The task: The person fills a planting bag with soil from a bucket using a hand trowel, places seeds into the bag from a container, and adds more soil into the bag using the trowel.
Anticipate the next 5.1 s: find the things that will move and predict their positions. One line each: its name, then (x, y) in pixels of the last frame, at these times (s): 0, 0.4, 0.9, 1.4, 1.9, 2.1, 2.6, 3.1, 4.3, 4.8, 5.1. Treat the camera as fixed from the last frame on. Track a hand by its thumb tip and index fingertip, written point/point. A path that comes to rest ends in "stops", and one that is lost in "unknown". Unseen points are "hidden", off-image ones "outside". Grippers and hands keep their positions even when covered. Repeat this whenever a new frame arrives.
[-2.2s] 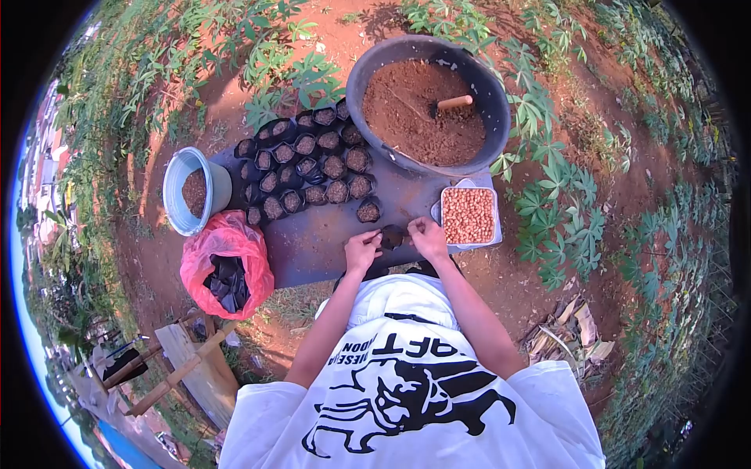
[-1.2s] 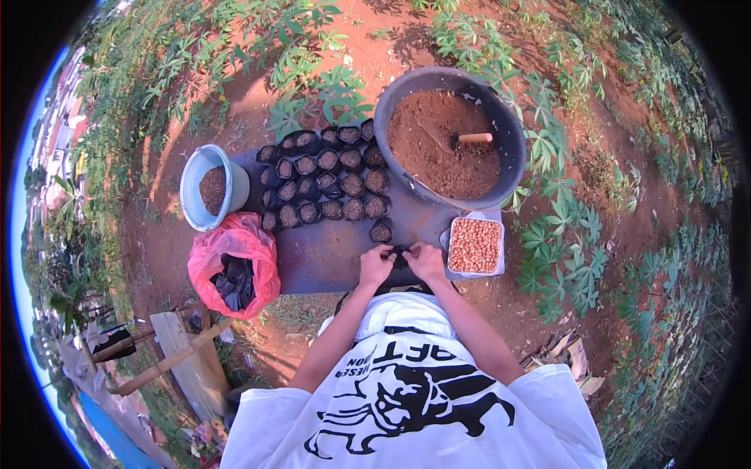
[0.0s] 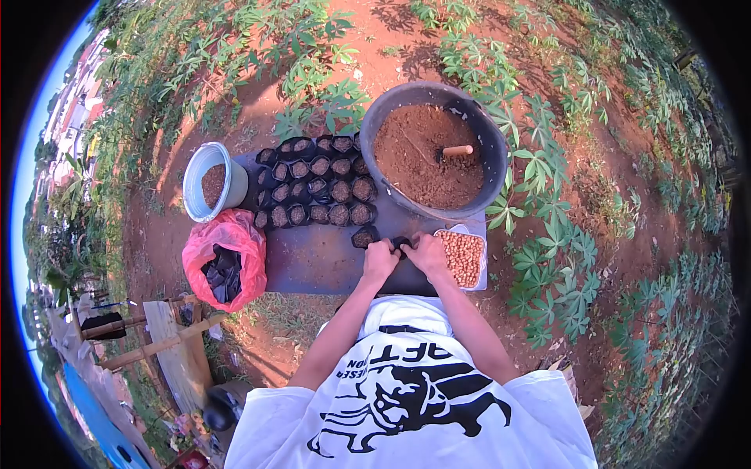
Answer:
small black planting bag: (400, 246) (401, 247) (400, 247) (399, 241) (399, 224) (400, 219) (404, 205) (411, 182) (231, 300) (200, 306) (184, 281)
hand trowel with wooden handle: (447, 152) (447, 152) (447, 152) (447, 152) (447, 152) (448, 152) (440, 165) (431, 156) (411, 185) (333, 234) (310, 225)
left hand: (399, 251)/(391, 249) (396, 247)/(388, 245) (388, 251)/(384, 248) (410, 265)/(409, 225) (417, 245)/(401, 211) (422, 236)/(402, 204) (428, 216)/(400, 186) (427, 196)/(403, 166) (247, 303)/(227, 288) (209, 308)/(194, 296) (193, 283)/(179, 270)
right hand: (406, 246)/(416, 238) (409, 250)/(417, 244) (412, 243)/(409, 244) (415, 231)/(413, 233) (464, 187)/(468, 181) (469, 168)/(472, 151) (449, 158)/(454, 164) (447, 155)/(448, 158) (383, 222)/(392, 206) (310, 275)/(309, 263) (286, 263)/(284, 251)

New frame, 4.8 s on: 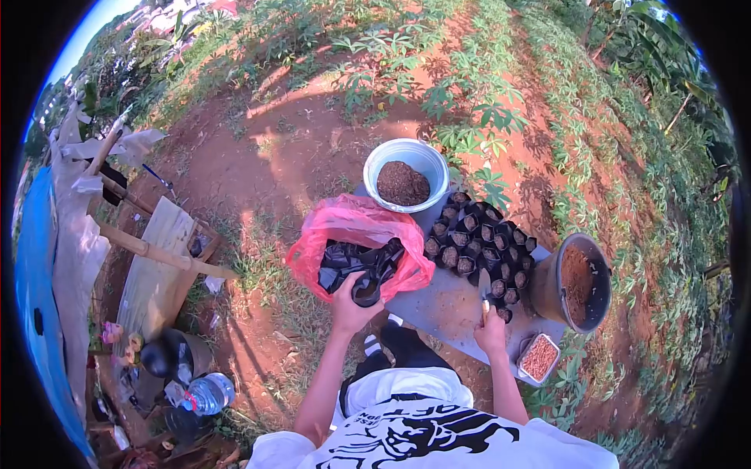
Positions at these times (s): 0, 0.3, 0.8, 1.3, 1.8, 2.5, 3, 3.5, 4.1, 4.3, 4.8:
small black planting bag: (366, 290) (361, 250) (364, 184) (390, 158) stops
hand trowel with wooden handle: (485, 298) (468, 278) (432, 207) (422, 192) (402, 204) (422, 184) stops
left hand: (382, 300)/(366, 274) (376, 262)/(363, 236) (374, 197)/(368, 176) (392, 168)/(393, 150) (392, 168)/(390, 150) (393, 168)/(394, 150) (397, 173)/(396, 150) (398, 173)/(402, 147) (397, 176)/(394, 153) stops
right hand: (478, 323)/(487, 314) (461, 302)/(468, 292) (428, 207)/(437, 215) (418, 181)/(423, 185) (399, 193)/(403, 200) (420, 175)/(423, 184) stops

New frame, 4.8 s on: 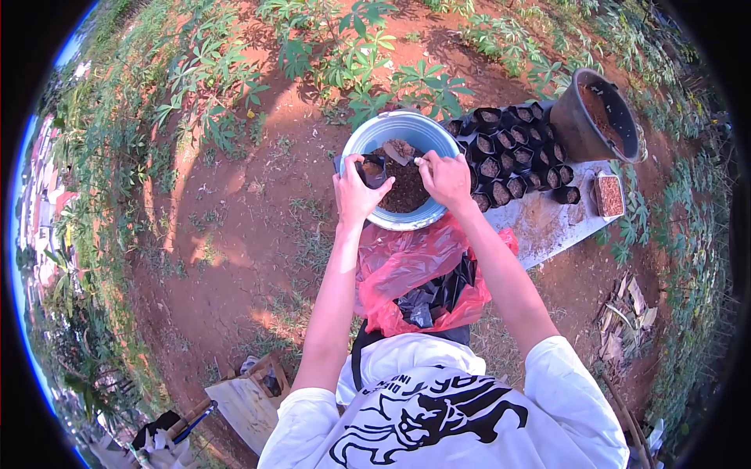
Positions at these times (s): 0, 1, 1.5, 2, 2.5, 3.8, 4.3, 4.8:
hand trowel with wooden handle: (412, 158) (414, 152) (416, 168) (409, 182) (405, 158) (408, 152) (403, 160) (416, 171)
right hand: (421, 162)/(429, 164) (424, 157)/(430, 160) (421, 171)/(426, 168) (411, 183)/(423, 182) (413, 161)/(423, 165) (418, 159)/(424, 154) (416, 166)/(420, 155) (417, 176)/(425, 174)

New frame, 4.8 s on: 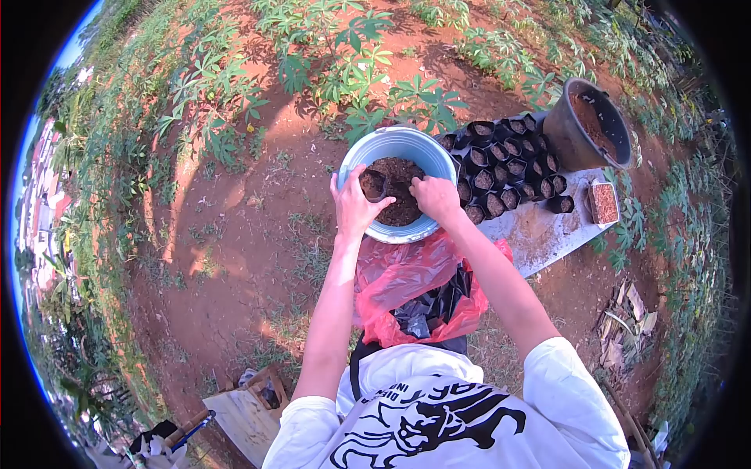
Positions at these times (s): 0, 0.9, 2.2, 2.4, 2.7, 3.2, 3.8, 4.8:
hand trowel with wooden handle: (411, 185) (401, 177) (402, 168) (402, 169) (401, 167) (404, 164) (402, 205) (398, 171)
right hand: (412, 190)/(420, 188) (407, 179)/(419, 181) (412, 176)/(421, 174) (410, 176)/(419, 174) (413, 176)/(419, 171) (413, 177)/(419, 169) (405, 204)/(418, 200) (409, 178)/(416, 175)

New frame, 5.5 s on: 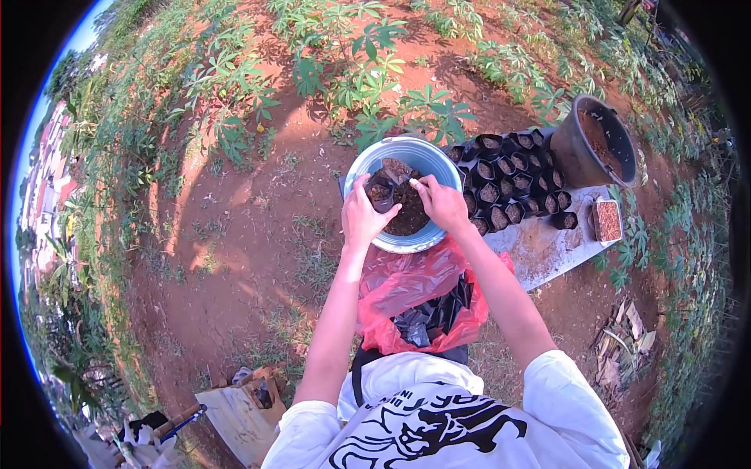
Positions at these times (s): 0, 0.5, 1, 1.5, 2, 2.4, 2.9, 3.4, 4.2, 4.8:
hand trowel with wooden handle: (407, 178) (407, 178) (408, 177) (414, 211) (406, 191) (407, 182) stops
right hand: (416, 188)/(423, 184) (417, 187)/(423, 182) (419, 189)/(425, 180) (417, 214)/(426, 211) (411, 194)/(422, 196) (414, 187)/(423, 186) (414, 189)/(424, 187) (414, 189)/(423, 187) (415, 188)/(423, 185) (420, 187)/(424, 179)

